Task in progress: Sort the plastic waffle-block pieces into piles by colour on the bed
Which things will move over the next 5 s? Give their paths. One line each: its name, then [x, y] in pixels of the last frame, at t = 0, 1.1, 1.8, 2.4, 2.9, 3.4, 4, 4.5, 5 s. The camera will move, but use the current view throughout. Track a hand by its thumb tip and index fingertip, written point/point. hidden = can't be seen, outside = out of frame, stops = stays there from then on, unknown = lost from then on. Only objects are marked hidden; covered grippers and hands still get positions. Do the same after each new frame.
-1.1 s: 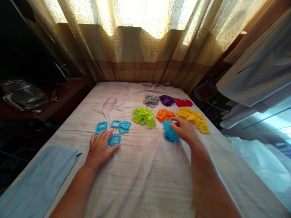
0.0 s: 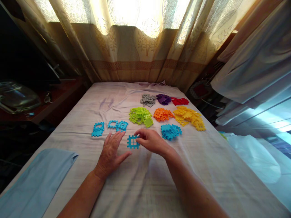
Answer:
blue window waffle piece: [133, 142] [167, 138] stops
solid blue waffle piece: [97, 132] [96, 134] [130, 141] [177, 136] [177, 137] [177, 137] [177, 137] [177, 137] hidden
blue round-hole waffle piece: [99, 126] [99, 126] [99, 126] [99, 126] [103, 126] [142, 137] [173, 125] hidden hidden
left hand: [128, 150]/[124, 133] [99, 135]/[91, 129] [128, 148]/[123, 132] [104, 133]/[99, 126] [104, 129]/[103, 128] [138, 143]/[136, 131] [117, 132]/[113, 124] [110, 131]/[110, 128] [110, 132]/[109, 130]
right hand: [138, 139]/[135, 137] [166, 126]/[163, 126] [136, 141]/[133, 140] [180, 133]/[175, 134] [176, 126]/[173, 127] [149, 134]/[147, 131] [174, 127]/[172, 124] [178, 124]/[176, 123] [166, 124]/[163, 125]

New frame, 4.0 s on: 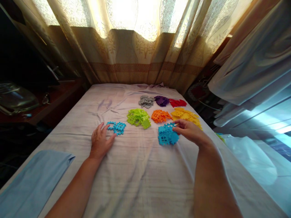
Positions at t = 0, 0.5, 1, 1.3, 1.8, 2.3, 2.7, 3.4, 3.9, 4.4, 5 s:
blue open-frame waffle piece: [111, 126] [111, 127] [108, 129] [127, 135] [137, 138] [178, 124] [176, 129] hidden hidden hidden hidden
blue window waffle piece: [120, 126] [120, 126] [120, 126] [120, 126] [120, 126] [122, 127] [121, 129] [136, 136] [176, 120] [176, 129] [177, 128]
blue slotted waffle piece: [118, 131] [118, 131] [118, 131] [118, 131] [118, 131] [118, 131] [118, 131] [118, 131] [118, 131] [119, 133] [160, 135]
left hand: [114, 134]/[111, 125] [108, 132]/[108, 130] [108, 133]/[107, 132] [124, 140]/[123, 135] [133, 144]/[131, 132] [121, 133]/[120, 126] [120, 133]/[119, 129] [134, 143]/[132, 131] [118, 137]/[112, 127] [117, 137]/[115, 128] [158, 142]/[154, 127]
right hand: [172, 129]/[170, 125] [175, 126]/[174, 125] [163, 126]/[160, 127] [141, 132]/[140, 128] [142, 134]/[139, 132] [182, 123]/[179, 123] [180, 126]/[176, 127] [142, 136]/[140, 134] [180, 123]/[178, 122] [181, 129]/[179, 130] [180, 126]/[179, 127]

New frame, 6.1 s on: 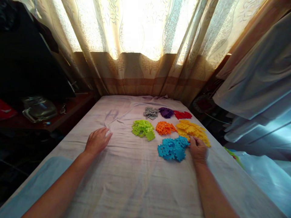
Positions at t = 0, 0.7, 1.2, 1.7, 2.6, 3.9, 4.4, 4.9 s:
pile of blue waffle pieces: [172, 148] [172, 148] [172, 148] [172, 148] [172, 148] [172, 148] [172, 148] [158, 160]
pile of yellow waffle pieces: [193, 131] [193, 131] [174, 129] [151, 132] stops
pile of orange waffle pieces: [165, 128] [165, 128] [159, 127] [136, 138] stops
pile of green waffle pieces: [143, 129] [143, 129] [143, 129] [143, 129] [143, 129] [143, 129] [143, 129] [124, 133]
pile of grey waffle pieces: [151, 113] [151, 113] [151, 113] [151, 113] [136, 111] [126, 111] stops
pile of purple waffle pieces: [166, 113] [166, 113] [166, 113] [167, 109] [149, 113] [142, 116] stops
pile of red waffle pieces: [183, 115] [183, 115] [183, 115] [183, 115] hidden [144, 123] stops
left hand: [110, 134]/[109, 130] [111, 122]/[109, 119] [116, 131]/[114, 126] [112, 130]/[111, 126] [109, 128]/[109, 126] [109, 128]/[109, 126] [110, 127]/[109, 125] [120, 128]/[117, 124]
right hand: [190, 135]/[188, 138] [207, 125]/[205, 125] [173, 122]/[171, 121] [160, 110]/[158, 109] [140, 114]/[141, 112] [147, 115]/[147, 114] [159, 118]/[159, 118] [165, 164]/[167, 141]

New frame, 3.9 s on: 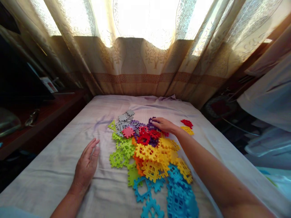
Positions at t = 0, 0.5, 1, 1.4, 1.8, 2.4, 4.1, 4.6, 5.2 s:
pile of blue waffle pieces: [175, 194] [175, 194] [174, 200] [146, 167] [126, 180] [119, 192] stops
pile of yellow waffle pieces: [158, 159] [158, 159] [158, 159] [146, 143] [116, 151] [126, 147] hidden hidden hidden
pile of green waffle pieces: [123, 151] [123, 151] [115, 164] [107, 152] hidden hidden hidden hidden hidden
heap of mixed-colour waffle pieces: hidden hidden hidden hidden hidden hidden [107, 140] [121, 141] [118, 139]
left hand: [97, 149]/[99, 142] [98, 148]/[100, 141] [114, 149]/[111, 139] [126, 163]/[123, 146] [109, 172]/[97, 150] [92, 162]/[90, 148] [99, 144]/[98, 131] [97, 120]/[94, 118] [114, 115]/[114, 115]
right hand: [152, 123]/[151, 121] [168, 128]/[167, 126] [186, 215]/[184, 168] [143, 169]/[152, 143] [131, 147]/[132, 131] [141, 127]/[146, 122] [112, 144]/[115, 126] [147, 117]/[152, 115] [112, 120]/[112, 117]

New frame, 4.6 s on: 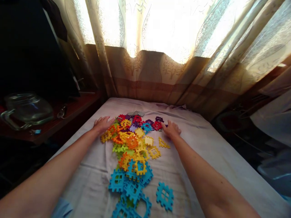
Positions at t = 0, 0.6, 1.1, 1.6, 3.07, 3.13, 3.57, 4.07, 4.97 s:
heap of mixed-colour waffle pieces: [134, 142] [134, 140] [139, 163] [135, 148] [137, 147] [137, 147] [137, 147] [136, 142] [134, 149]
blue window waffle piece: hidden hidden hidden hidden outside outside [125, 170] stops
blue window waffle piece: hidden hidden hidden hidden outside outside [144, 178] [149, 163] [149, 163]
left hand: [115, 119]/[111, 117] [134, 117]/[131, 117] [117, 146]/[114, 141] [129, 149]/[129, 141] outside/[118, 206] outside/[117, 212] [126, 165]/[125, 157] [128, 118]/[124, 113] [137, 122]/[135, 123]
right hand: [160, 123]/[164, 121] [131, 121]/[130, 118] [160, 174]/[164, 158] [131, 153]/[134, 141] outside/[152, 207] outside/[152, 215] [146, 180]/[143, 169] unknown

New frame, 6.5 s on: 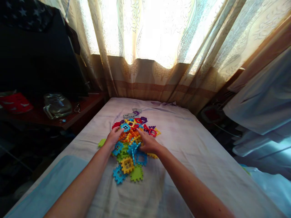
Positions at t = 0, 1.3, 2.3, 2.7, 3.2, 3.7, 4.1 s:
heap of mixed-colour waffle pieces: [130, 140] [131, 144] [133, 132] [133, 136] stops
blue open-frame waffle piece: hidden hidden [138, 153] [138, 153] [138, 153] [151, 156] [157, 150]
right hand: [140, 149]/[137, 129] [136, 136]/[140, 123] [143, 122]/[148, 114] [144, 152]/[146, 141] [157, 151]/[154, 147] [152, 162]/[150, 152] [157, 154]/[155, 146]

